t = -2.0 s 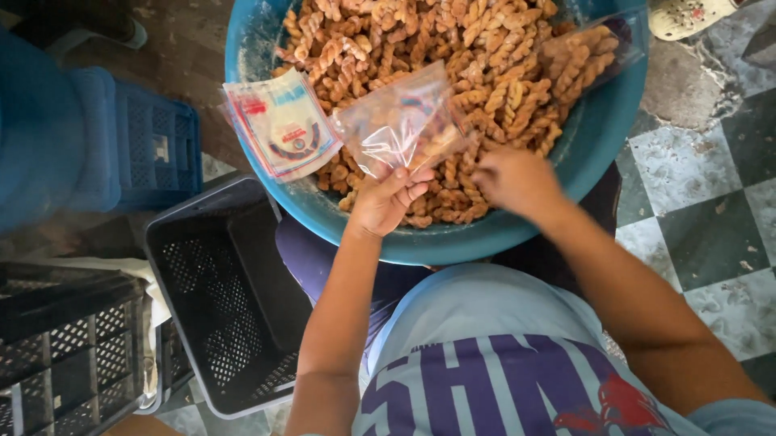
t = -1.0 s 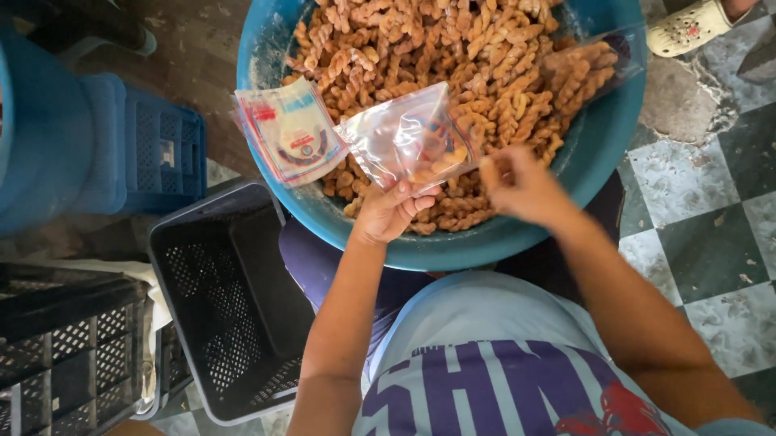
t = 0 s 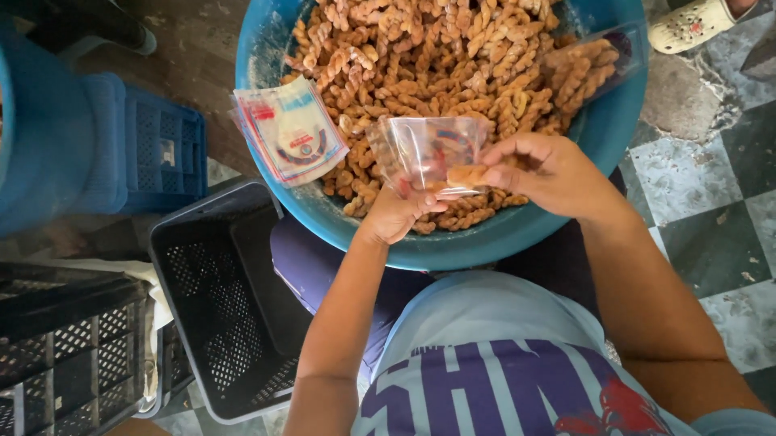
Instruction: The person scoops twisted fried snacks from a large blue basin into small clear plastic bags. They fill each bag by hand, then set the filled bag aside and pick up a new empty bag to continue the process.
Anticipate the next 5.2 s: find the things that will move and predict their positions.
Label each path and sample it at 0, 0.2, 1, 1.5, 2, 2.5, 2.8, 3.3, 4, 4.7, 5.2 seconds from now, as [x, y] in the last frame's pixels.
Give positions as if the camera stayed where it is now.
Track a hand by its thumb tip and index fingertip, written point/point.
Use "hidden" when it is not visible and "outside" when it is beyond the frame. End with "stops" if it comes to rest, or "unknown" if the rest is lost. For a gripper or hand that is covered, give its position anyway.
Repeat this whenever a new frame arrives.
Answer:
clear plastic bag: [430, 154] [432, 152] [435, 148] [415, 152] [418, 161] [412, 157] [426, 168] [425, 149] [428, 151] [445, 149] [432, 171]
handful of twisted fried snacks: [470, 176] [469, 163] [463, 156] [435, 158] [434, 163] [420, 163] [428, 177] [422, 167] [481, 155] [448, 157] [448, 175]
left hand: [438, 200]/[439, 171] [440, 193]/[443, 171] [440, 182]/[435, 152] [433, 179]/[431, 154] [444, 195]/[444, 171] [423, 175]/[420, 146] [424, 185]/[430, 153] [411, 164]/[416, 163] [429, 180]/[426, 156] [426, 167]/[427, 136] [423, 174]/[433, 156]
right hand: [488, 174]/[485, 159] [487, 160]/[489, 150] [494, 143]/[489, 133] [473, 156]/[466, 134] [445, 176]/[461, 142] [450, 161]/[462, 134] [463, 154]/[465, 148] [415, 200]/[433, 165] [506, 165]/[519, 145] [475, 141]/[485, 143] [450, 176]/[460, 149]

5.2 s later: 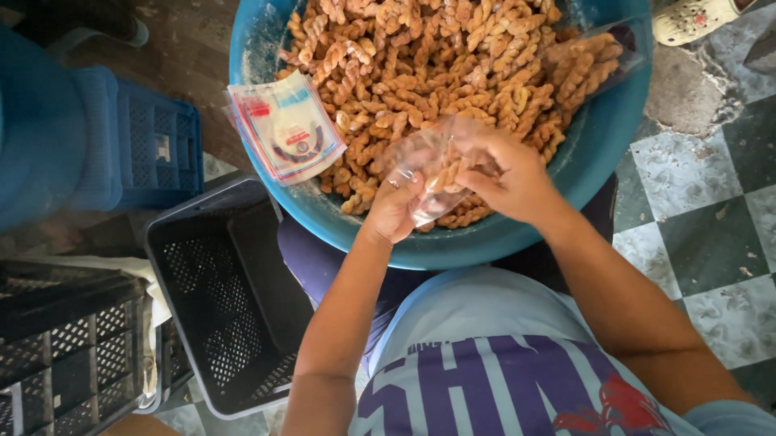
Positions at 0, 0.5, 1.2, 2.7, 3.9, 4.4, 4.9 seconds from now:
clear plastic bag: [433, 170] [437, 168] [447, 168] [416, 153] [430, 164] [431, 172] [439, 176]
handful of twisted fried snacks: [449, 173] [449, 182] [449, 179] [418, 162] [432, 172] [431, 183] [441, 186]
handful of twisted fried snacks: hidden hidden hidden [506, 103] [521, 137] [484, 147] [449, 165]
left hand: [424, 172]/[434, 153] [429, 169]/[428, 161] [440, 176]/[439, 149] [396, 180]/[402, 146] [408, 189]/[409, 171] [417, 181]/[422, 172] [431, 190]/[428, 177]
right hand: [451, 175]/[461, 148] [475, 177]/[481, 169] [471, 163]/[483, 155] [509, 125]/[483, 96] [539, 143]/[537, 114] [502, 152]/[499, 143] [475, 153]/[480, 136]

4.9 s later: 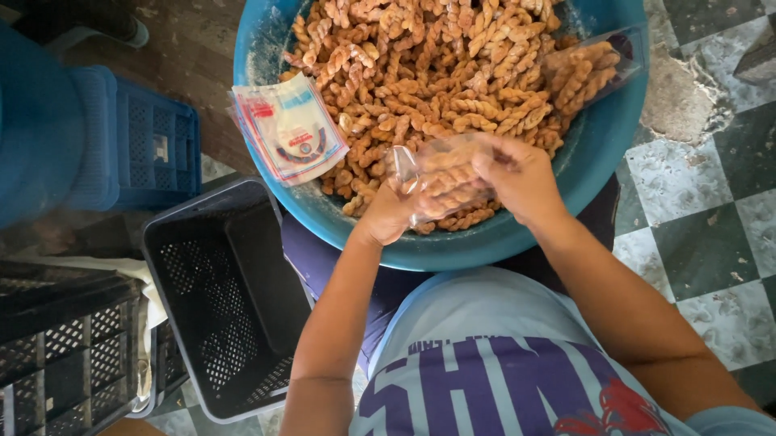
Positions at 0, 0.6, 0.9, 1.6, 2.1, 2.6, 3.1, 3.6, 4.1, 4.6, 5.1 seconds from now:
clear plastic bag: [443, 178] [420, 166] [418, 160] [425, 166] [423, 165] [417, 171] [464, 175] [468, 207] [470, 206] [507, 179] [587, 100]
handful of twisted fried snacks: [451, 167] [423, 166] [423, 163] hidden hidden hidden hidden hidden hidden hidden hidden
twisted fried snack: hidden hidden hidden [441, 184] [484, 160] [425, 181] hidden hidden hidden hidden hidden
left hand: [435, 191]/[432, 178] [408, 179]/[412, 171] [398, 171]/[405, 167] [406, 172]/[416, 169] [400, 170]/[414, 164] [403, 171]/[419, 162] [460, 198]/[415, 145] [435, 200]/[439, 192] [440, 200]/[424, 199] [461, 183]/[463, 156] [400, 176]/[405, 141]
right hand: [477, 156]/[481, 139] [488, 136]/[490, 117] [470, 171]/[468, 168] [461, 183]/[456, 168] [502, 165]/[499, 150] [446, 186]/[436, 194] [481, 190]/[480, 162] [480, 213]/[479, 194] [494, 200]/[504, 195] [529, 178]/[532, 176] [607, 107]/[622, 109]

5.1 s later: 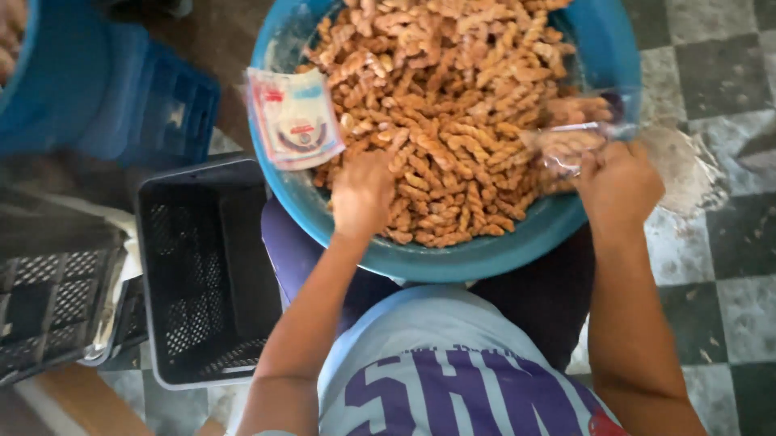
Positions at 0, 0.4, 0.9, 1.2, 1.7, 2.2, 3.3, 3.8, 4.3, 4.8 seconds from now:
clear plastic bag: hidden [295, 107] [348, 123] [436, 162] [434, 175] [422, 187] [411, 169] [422, 174] [418, 164] [383, 106]
twisted fried snack: hidden hidden hidden hidden hidden hidden [467, 157] [446, 168] [422, 163] [402, 148]
left hand: [384, 181]/[394, 149] [314, 149]/[321, 134] [386, 184]/[367, 182] [440, 241]/[428, 186] [397, 158]/[396, 151] [411, 174]/[414, 161] [396, 166]/[389, 162] [414, 175]/[412, 167] [408, 146]/[413, 135] [391, 154]/[395, 148]
right hand: [592, 158]/[605, 163] [551, 168]/[582, 143] [424, 207]/[431, 176] [446, 173]/[447, 166] [471, 179]/[474, 170] [459, 168]/[467, 168] [486, 165]/[485, 155] [466, 178]/[470, 172] [437, 157]/[433, 156] [419, 109]/[409, 111]

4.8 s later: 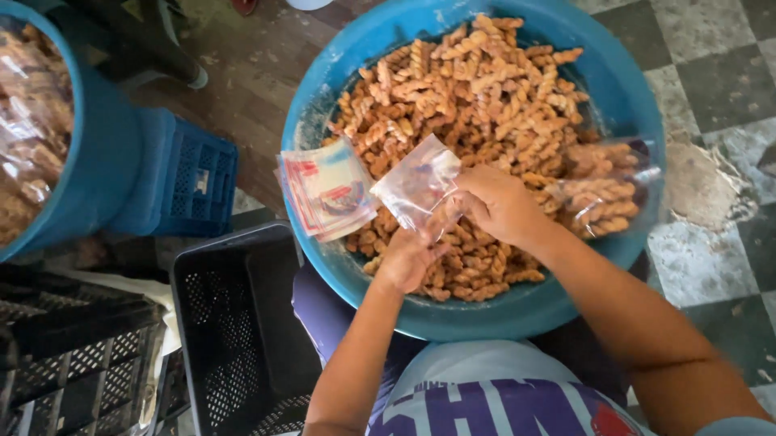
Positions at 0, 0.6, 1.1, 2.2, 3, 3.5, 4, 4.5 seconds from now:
clear plastic bag: [420, 185] [375, 210] [382, 197] [436, 223] [444, 259] [436, 247] [433, 242] [458, 252]
twisted fried snack: [439, 218] [404, 209] [407, 204] hidden hidden hidden hidden hidden
handful of twisted fried snacks: hidden hidden [427, 102] [501, 240] [474, 265] [513, 260] [490, 254] [474, 261]
left hand: [431, 227]/[429, 215] [385, 237]/[386, 235] [385, 227]/[387, 215] [438, 260]/[437, 245] [447, 267]/[446, 250] [423, 261]/[440, 254] [413, 261]/[440, 252] [429, 264]/[441, 257]
right hand: [459, 190]/[449, 193] [385, 90]/[363, 83] [442, 90]/[449, 98] [530, 235]/[550, 224] [492, 259]/[491, 242] [534, 268]/[548, 250] [506, 269]/[522, 269] [495, 271]/[513, 271]

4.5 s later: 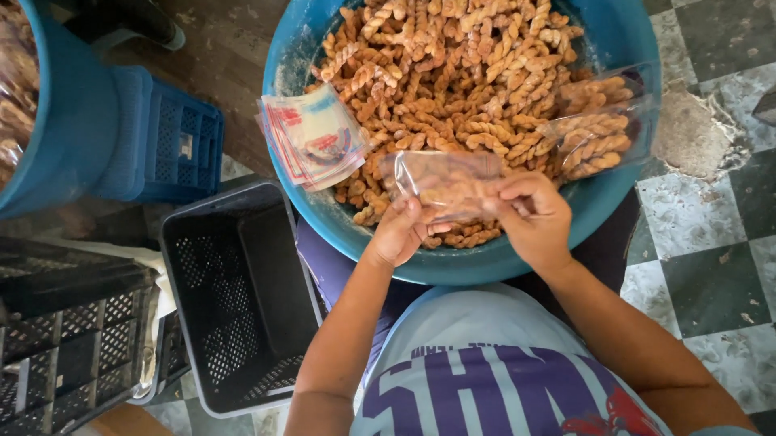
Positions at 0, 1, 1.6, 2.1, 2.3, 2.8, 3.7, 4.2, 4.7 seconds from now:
clear plastic bag: [446, 185] [438, 191] [388, 200] [385, 191] [372, 197] [376, 193] [377, 191] [379, 180] [398, 195]
handful of twisted fried snacks: [463, 193] [443, 198] [410, 209] [407, 200] [395, 205] [397, 202] hidden hidden hidden
handful of twisted fried snacks: hidden hidden hidden hidden hidden hidden [452, 178] [461, 179] [417, 187]
left hand: [417, 198]/[430, 193] [426, 209]/[422, 209] [374, 223]/[384, 218] [369, 214]/[376, 217] [360, 215]/[370, 211] [366, 217]/[373, 204] [356, 213]/[372, 214] [353, 203]/[377, 182] [382, 210]/[395, 206]
right hand: [484, 202]/[503, 200] [457, 204]/[455, 191] [356, 105]/[331, 90] [406, 115]/[405, 101] [411, 80]/[415, 70] [426, 46]/[417, 51] [465, 195]/[469, 171] [480, 187]/[485, 163] [442, 191]/[437, 177]

